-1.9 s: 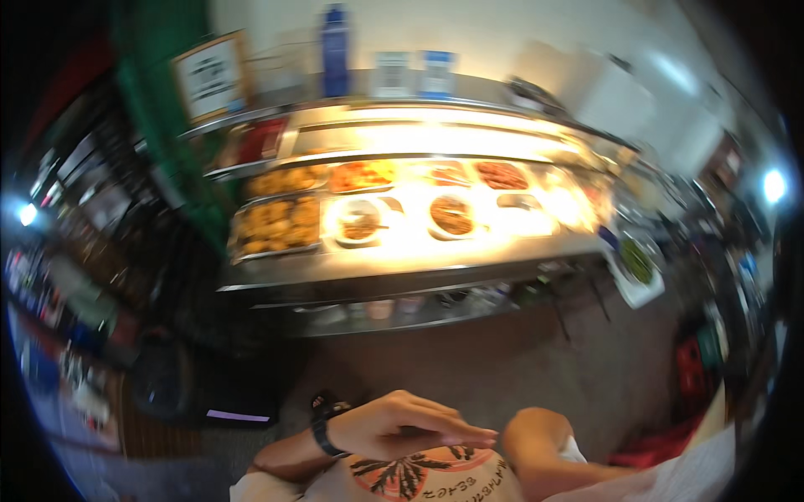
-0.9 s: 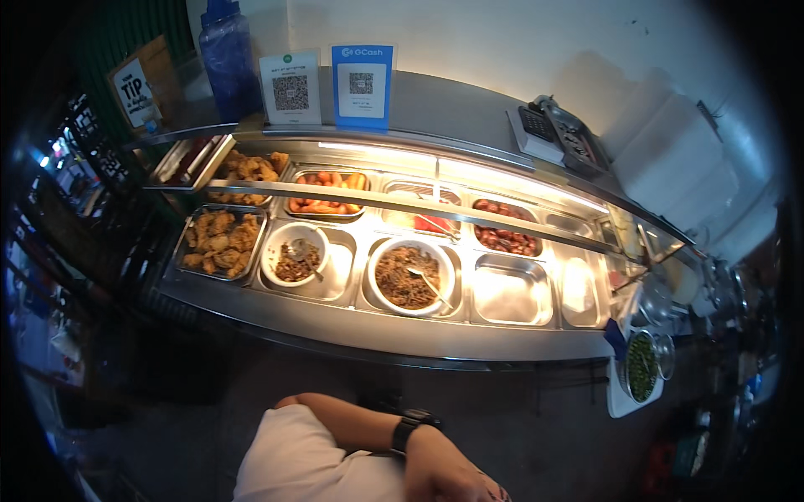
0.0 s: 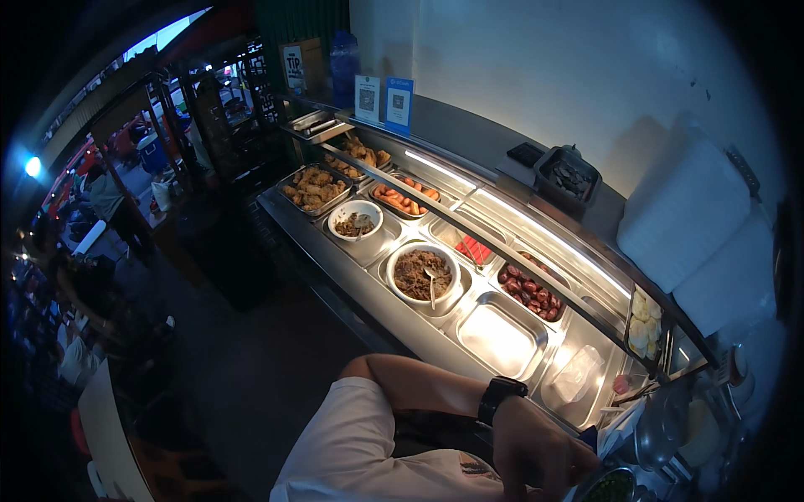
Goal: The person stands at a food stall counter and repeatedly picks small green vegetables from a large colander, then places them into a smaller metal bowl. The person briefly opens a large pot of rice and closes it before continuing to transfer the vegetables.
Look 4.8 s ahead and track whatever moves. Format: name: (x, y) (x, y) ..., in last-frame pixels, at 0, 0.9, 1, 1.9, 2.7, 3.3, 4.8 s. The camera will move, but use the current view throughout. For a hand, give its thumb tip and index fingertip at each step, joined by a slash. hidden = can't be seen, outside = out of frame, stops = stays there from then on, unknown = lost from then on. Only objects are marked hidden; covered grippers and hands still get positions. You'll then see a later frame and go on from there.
left hand: outside/(522, 498) (477, 489)/(508, 478) (471, 479)/(503, 471) (490, 438)/(492, 451) outside outside outside/(581, 498)
right hand: (503, 408)/(500, 399) (449, 402)/(444, 390) (443, 402)/(439, 391) (425, 493)/(429, 477) unknown

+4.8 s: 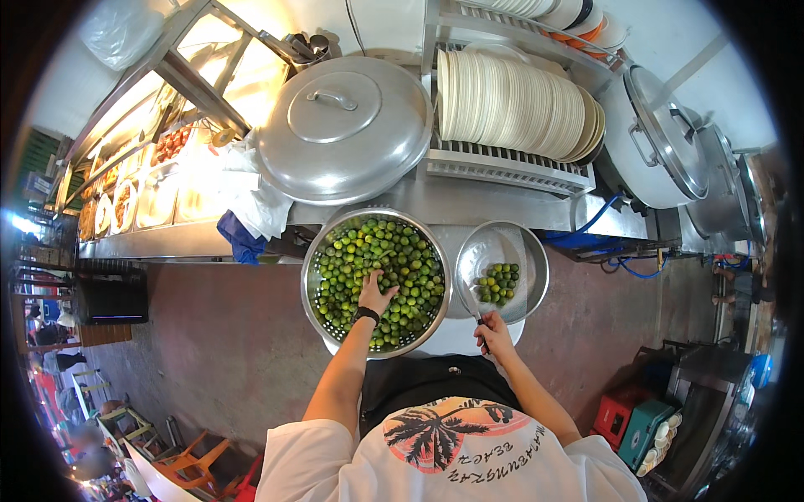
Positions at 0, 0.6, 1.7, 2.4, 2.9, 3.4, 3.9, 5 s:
small black-handled knife: (479, 319) (471, 324) (433, 337) (467, 324) (557, 303) (560, 305) (547, 298) (570, 324)
handful of small green calamansi: (382, 277) (379, 286) (369, 317) (440, 336) (530, 321) (525, 331) (515, 327) (531, 336)
left hand: (399, 289)/(379, 273) (391, 288)/(385, 280) (366, 291)/(371, 293) (437, 311)/(443, 286) (532, 301)/(522, 277) (529, 304)/(523, 285) (526, 300)/(517, 290) (539, 319)/(533, 299)
right hand: (478, 329)/(480, 321) (470, 331)/(472, 320) (440, 333)/(434, 323) (470, 328)/(460, 288) (555, 308)/(537, 277) (557, 308)/(537, 283) (544, 296)/(523, 280) (568, 320)/(550, 302)

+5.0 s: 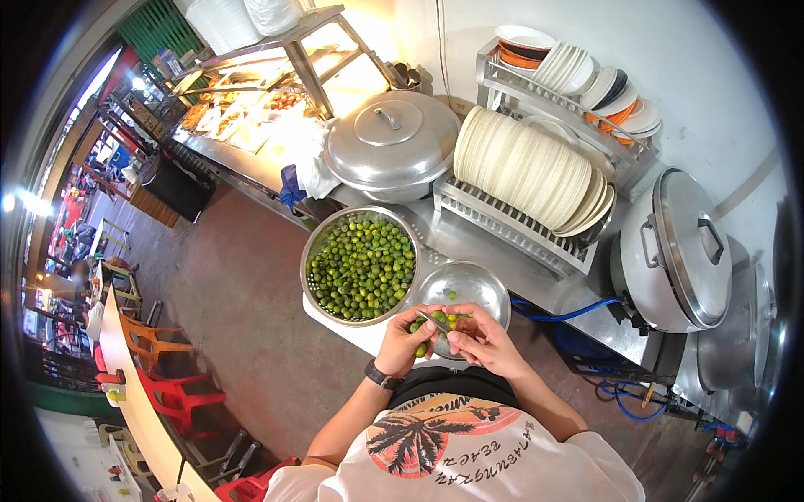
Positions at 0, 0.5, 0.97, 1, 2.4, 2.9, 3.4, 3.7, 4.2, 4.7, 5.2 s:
small black-handled knife: (445, 330) (444, 330) (449, 330) (450, 328) (440, 323) (438, 323) (445, 323) (456, 324) (479, 335) (432, 332) (434, 331)
left hand: (433, 323)/(440, 308) (439, 327)/(443, 307) (436, 323)/(443, 309) (438, 323)/(444, 309) (429, 317)/(438, 305) (433, 320)/(436, 310) (428, 319)/(434, 313) (438, 316)/(438, 310) (412, 307)/(431, 308) (424, 322)/(433, 317) (431, 328)/(433, 316)
right hand: (453, 335)/(447, 312) (452, 339)/(448, 310) (458, 339)/(449, 316) (459, 337)/(450, 316) (445, 333)/(443, 307) (446, 333)/(441, 306) (452, 335)/(444, 307) (457, 325)/(448, 307) (473, 313)/(468, 312) (441, 341)/(438, 316) (442, 342)/(438, 314)

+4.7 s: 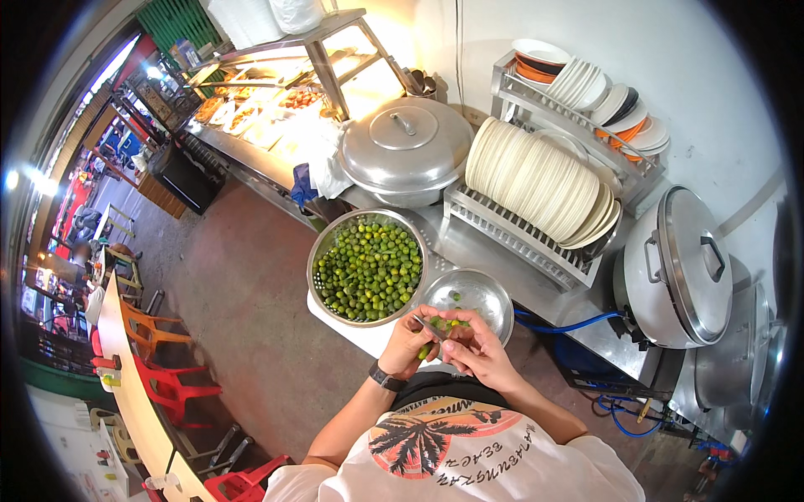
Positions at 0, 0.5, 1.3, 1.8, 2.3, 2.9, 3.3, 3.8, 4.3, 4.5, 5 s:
small black-handled knife: (438, 334) (440, 333) (439, 323) (469, 345) (465, 331) (448, 320) (481, 344) (450, 354) (454, 347) (444, 331) (475, 347)
handful of small green calamansi: (425, 343) (424, 343) (422, 335) (408, 336) (424, 332) (421, 325) (438, 336) (438, 340) (437, 334) (426, 330) (433, 339)
left hand: (431, 324)/(439, 320) (437, 330)/(439, 319) (434, 328)/(430, 318) (411, 327)/(420, 315) (428, 315)/(441, 313) (424, 303)/(435, 307) (437, 321)/(451, 303) (435, 344)/(445, 321) (434, 334)/(444, 320) (429, 332)/(435, 325) (427, 323)/(444, 326)
right hand: (447, 343)/(444, 319) (448, 345)/(445, 317) (449, 335)/(439, 316) (465, 323)/(460, 326) (464, 321)/(460, 302) (450, 314)/(445, 293) (485, 344)/(482, 312) (454, 368)/(458, 334) (454, 359)/(455, 329) (449, 348)/(444, 325) (472, 324)/(466, 325)

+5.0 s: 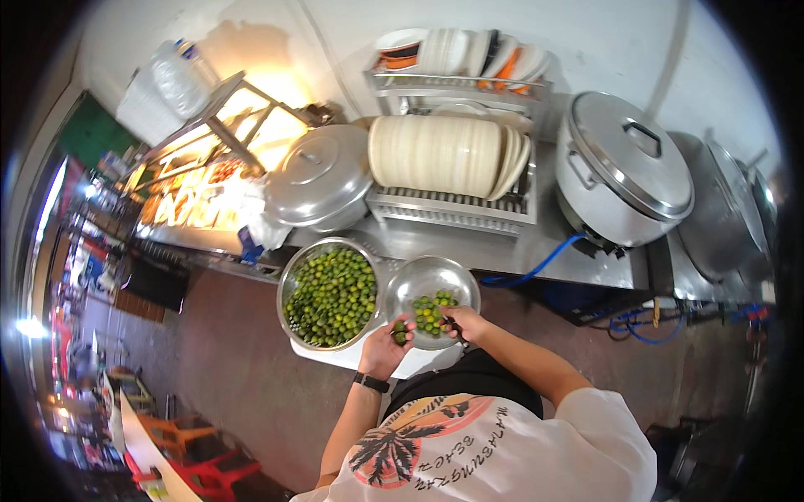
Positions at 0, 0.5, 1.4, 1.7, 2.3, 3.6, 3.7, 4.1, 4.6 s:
small black-handled knife: (452, 325) (428, 320) (428, 339) (421, 326) (494, 300) (680, 94) (678, 97) (670, 80) (631, 74)
metal rice cooker lid with black handle: (632, 152) (632, 152) (632, 152) (632, 152) (632, 152) (669, 116) (668, 117) (649, 103) (605, 91)
left hand: (388, 318)/(406, 316) (413, 334)/(408, 317) (412, 339)/(414, 325) (412, 329)/(409, 324) (418, 318)/(412, 318) (475, 332)/(472, 330) (471, 336)/(468, 334) (468, 344)/(464, 344) (469, 348)/(467, 346)
right hand: (439, 306)/(435, 309) (435, 327)/(420, 300) (433, 347)/(416, 321) (425, 334)/(414, 319) (488, 310)/(493, 293) (679, 108)/(676, 105) (677, 108)/(675, 106) (669, 94)/(670, 97) (631, 84)/(634, 87)

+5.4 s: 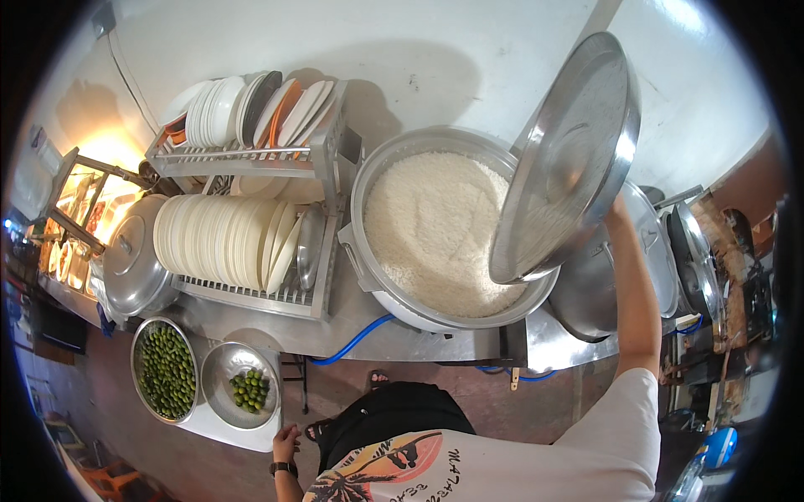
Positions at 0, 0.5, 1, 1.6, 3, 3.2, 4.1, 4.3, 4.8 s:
small black-handled knife: (547, 118) (587, 128) (480, 131) (462, 177) (166, 437) (162, 431) (226, 387) (263, 393) (290, 438)
metal rice cooker lid with black handle: (565, 158) (555, 158) (468, 183) (460, 222) stops
handful of small green calamansi: hidden hidden hidden hidden (168, 425) (166, 418) (213, 390) hidden hidden
left hand: (294, 428)/(295, 425) (303, 434)/(302, 427) (291, 437)/(291, 431) (290, 433)/(291, 425) (169, 435)/(163, 412) (168, 429)/(162, 406) (214, 391)/(211, 382) (201, 396)/(194, 392) (206, 386)/(193, 370)
right hand: (599, 169)/(588, 162) (574, 152)/(573, 154) (490, 153)/(503, 153) (472, 194)/(479, 185) (170, 450)/(162, 419) (166, 441)/(158, 412) (222, 385)/(224, 382) (252, 386)/(257, 385) (279, 427)/(293, 420)

